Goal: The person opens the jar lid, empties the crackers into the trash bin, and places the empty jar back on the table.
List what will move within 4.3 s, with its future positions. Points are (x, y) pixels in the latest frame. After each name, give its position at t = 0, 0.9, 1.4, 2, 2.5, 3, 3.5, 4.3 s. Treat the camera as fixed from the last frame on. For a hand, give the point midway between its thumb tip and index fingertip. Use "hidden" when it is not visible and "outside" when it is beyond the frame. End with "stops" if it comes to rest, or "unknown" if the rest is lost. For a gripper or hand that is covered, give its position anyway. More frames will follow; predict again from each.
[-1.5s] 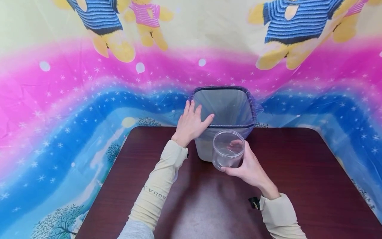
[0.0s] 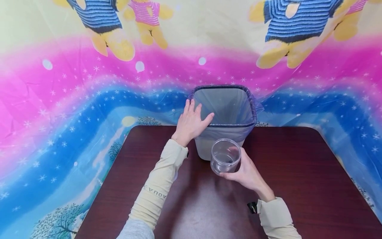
clear plastic jar: (225, 157) (227, 160) (226, 162) (225, 165) (224, 168) (223, 171) (223, 173) (222, 175)
right hand: (228, 162) (229, 165) (228, 167) (227, 168) (226, 171) (226, 174) (225, 177) (225, 179)

